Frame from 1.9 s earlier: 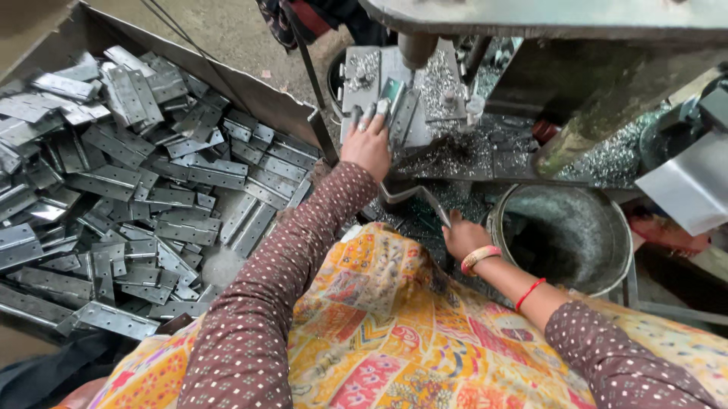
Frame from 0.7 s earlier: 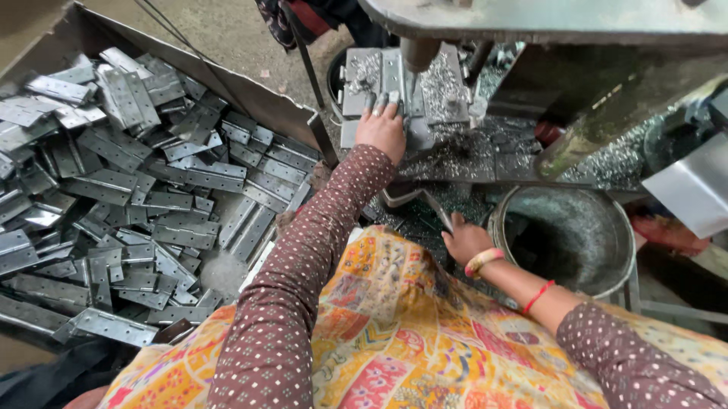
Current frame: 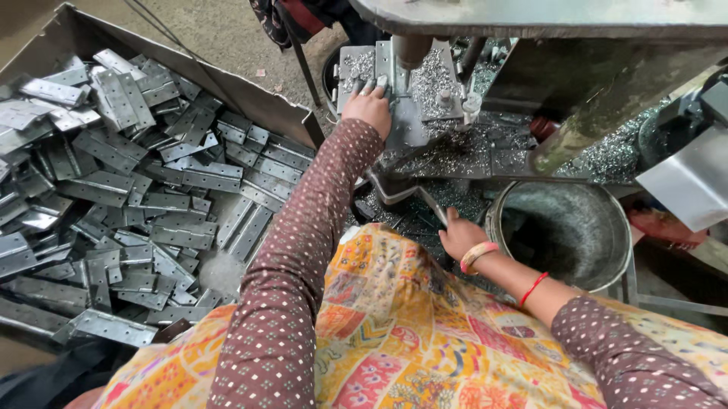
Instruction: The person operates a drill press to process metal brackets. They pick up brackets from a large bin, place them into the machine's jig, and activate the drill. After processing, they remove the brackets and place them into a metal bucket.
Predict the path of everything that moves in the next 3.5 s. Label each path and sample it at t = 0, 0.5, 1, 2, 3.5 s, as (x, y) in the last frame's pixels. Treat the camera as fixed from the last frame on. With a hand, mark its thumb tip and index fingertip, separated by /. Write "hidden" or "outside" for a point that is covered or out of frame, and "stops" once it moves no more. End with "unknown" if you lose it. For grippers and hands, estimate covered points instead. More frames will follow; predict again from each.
bent steel lever handle: (430, 201) (455, 172) stops
left hand: (385, 108)/(383, 108) (301, 210)/(297, 202) (328, 224)/(332, 207) (275, 195)/(283, 178) (235, 236)/(251, 213)
right hand: (441, 229)/(454, 216) (520, 192)/(545, 154) (629, 290)/(626, 273) (566, 291)/(526, 271) (364, 261)/(360, 252)

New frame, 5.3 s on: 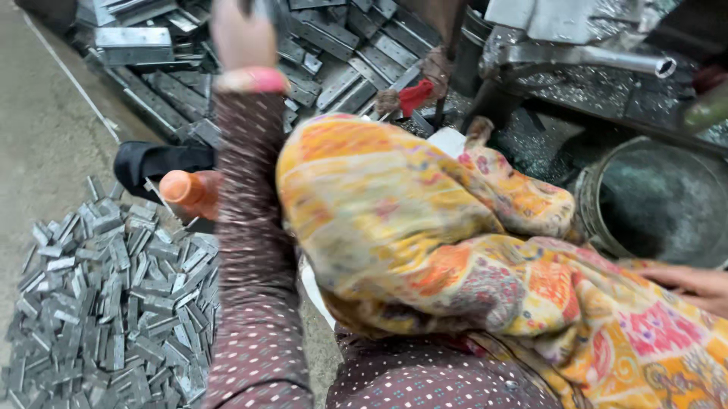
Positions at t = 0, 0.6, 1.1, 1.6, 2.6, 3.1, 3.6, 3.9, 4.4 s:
steel hinge bracket: hidden (303, 75) (275, 42) (311, 35) (553, 36) (578, 14) (580, 6) (582, 9) outside
bent steel lever handle: (614, 58) (614, 58) (614, 58) (614, 58) (593, 88) (585, 105) (557, 149) (566, 139) (560, 141)
right hand: (643, 298)/(608, 273) (599, 236)/(591, 227) (629, 172)/(640, 159) (626, 127)/(661, 110) (587, 120)/(616, 122) (579, 135)/(605, 132) (554, 178)/(574, 172) (563, 174)/(581, 167) (554, 172)/(574, 165)

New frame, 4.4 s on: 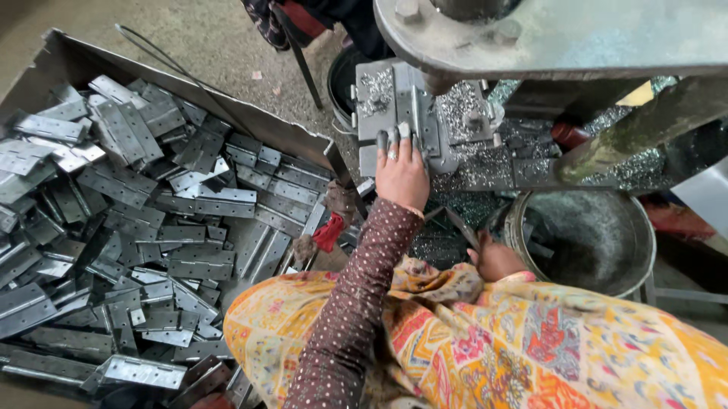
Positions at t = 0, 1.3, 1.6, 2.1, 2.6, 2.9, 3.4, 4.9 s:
steel hinge bracket: (417, 122) (418, 102) (436, 177) (409, 164) (430, 150) (424, 146) (420, 121) (415, 98)
left hand: (418, 162)/(412, 148) (413, 138)/(411, 134) (433, 207)/(428, 195) (422, 172)/(422, 153) (438, 182)/(419, 160) (423, 180)/(414, 154) (421, 155)/(413, 141) (411, 139)/(410, 133)
right hand: (470, 251)/(483, 238) (469, 253)/(485, 238) (482, 227)/(504, 199) (483, 230)/(510, 202) (475, 236)/(496, 209) (466, 262)/(480, 249) (471, 252)/(485, 242) (469, 251)/(486, 242)

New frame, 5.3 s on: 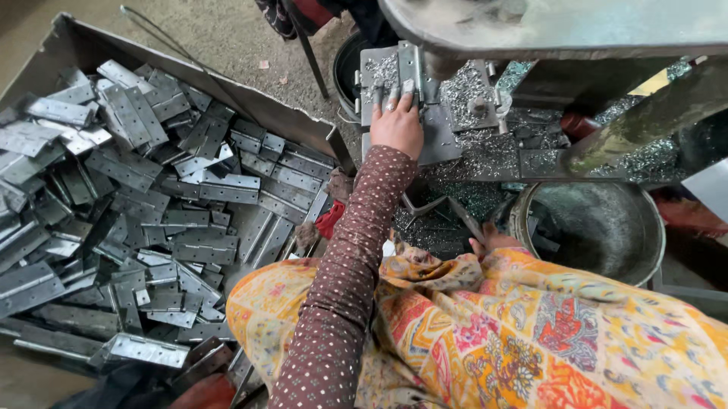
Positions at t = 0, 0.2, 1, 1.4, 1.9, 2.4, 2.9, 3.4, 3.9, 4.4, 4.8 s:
steel hinge bracket: (417, 75) (436, 81) (436, 81) (436, 81) (436, 81) (436, 81) (436, 81) hidden hidden hidden hidden
steel hinge bracket: hidden hidden (165, 200) (265, 197) (413, 144) (441, 131) (437, 122) (440, 108) (436, 96) (434, 86) (452, 165)
bent steel lever handle: (464, 217) (481, 222) (502, 220) (492, 216) (477, 214) (473, 222) (478, 215) (477, 214) (471, 223) (475, 224) (477, 216)
left hand: (413, 120)/(414, 118) (414, 153)/(417, 134) (175, 200)/(160, 191) (232, 203)/(221, 189) (416, 184)/(401, 159) (439, 175)/(432, 152) (441, 154)/(433, 139) (438, 147)/(431, 132) (433, 144)/(431, 137) (429, 123)/(428, 116) (450, 195)/(449, 187)
right hand: (473, 244)/(487, 234) (484, 246)/(500, 233) (509, 250)/(530, 238) (496, 242)/(519, 232) (481, 242)/(503, 233) (480, 251)/(495, 240) (486, 246)/(503, 236) (486, 249)/(498, 235) (486, 248)/(497, 231) (489, 247)/(497, 226) (495, 235)/(506, 209)

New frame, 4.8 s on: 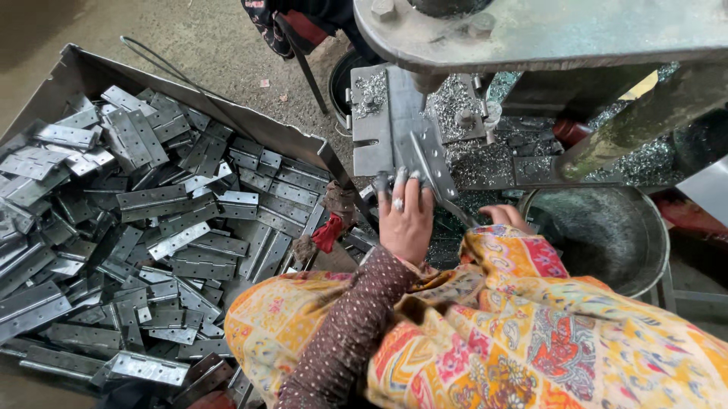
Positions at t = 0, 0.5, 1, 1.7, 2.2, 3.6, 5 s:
steel hinge bracket: (425, 166) (414, 145) (414, 138) (416, 109) (410, 102) (404, 77) (408, 89)
bent steel lever handle: (458, 214) (462, 216) (457, 217) (462, 214) (459, 215) (460, 219) (474, 208)
left hand: (426, 196)/(424, 188) (421, 158)/(416, 145) (421, 172)/(408, 155) (418, 143)/(411, 133) (416, 146)/(411, 137) (401, 122)/(399, 117) (347, 203)/(338, 179)
right hand: (477, 231)/(486, 205) (479, 236)/(488, 207) (482, 245)/(489, 217) (477, 252)/(485, 225) (486, 253)/(493, 223) (470, 246)/(479, 215) (529, 255)/(535, 222)

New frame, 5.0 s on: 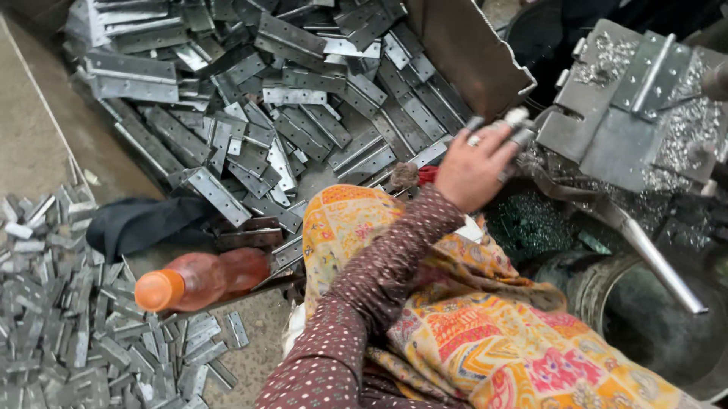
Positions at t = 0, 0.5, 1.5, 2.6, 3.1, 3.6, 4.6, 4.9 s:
steel hinge bracket: hidden (319, 81) (579, 158) (612, 137) (611, 133) (622, 108) (635, 83) (635, 88)
bent steel lever handle: (637, 239) (637, 239) (619, 249) (599, 242) (590, 249) (577, 243) (590, 245) (580, 254)
left hand: (502, 161)/(516, 132) (328, 80)/(331, 68) (585, 155)/(575, 121) (585, 177)/(587, 153) (586, 169)/(585, 150) (594, 154)/(590, 137) (604, 127)/(592, 124) (606, 124)/(597, 120)
right hand: (622, 315)/(646, 288) (595, 282)/(615, 253) (574, 282)/(605, 272) (567, 273)/(591, 275) (562, 274)/(583, 277) (553, 274)/(572, 272) (559, 273)/(580, 277) (553, 276)/(570, 278)

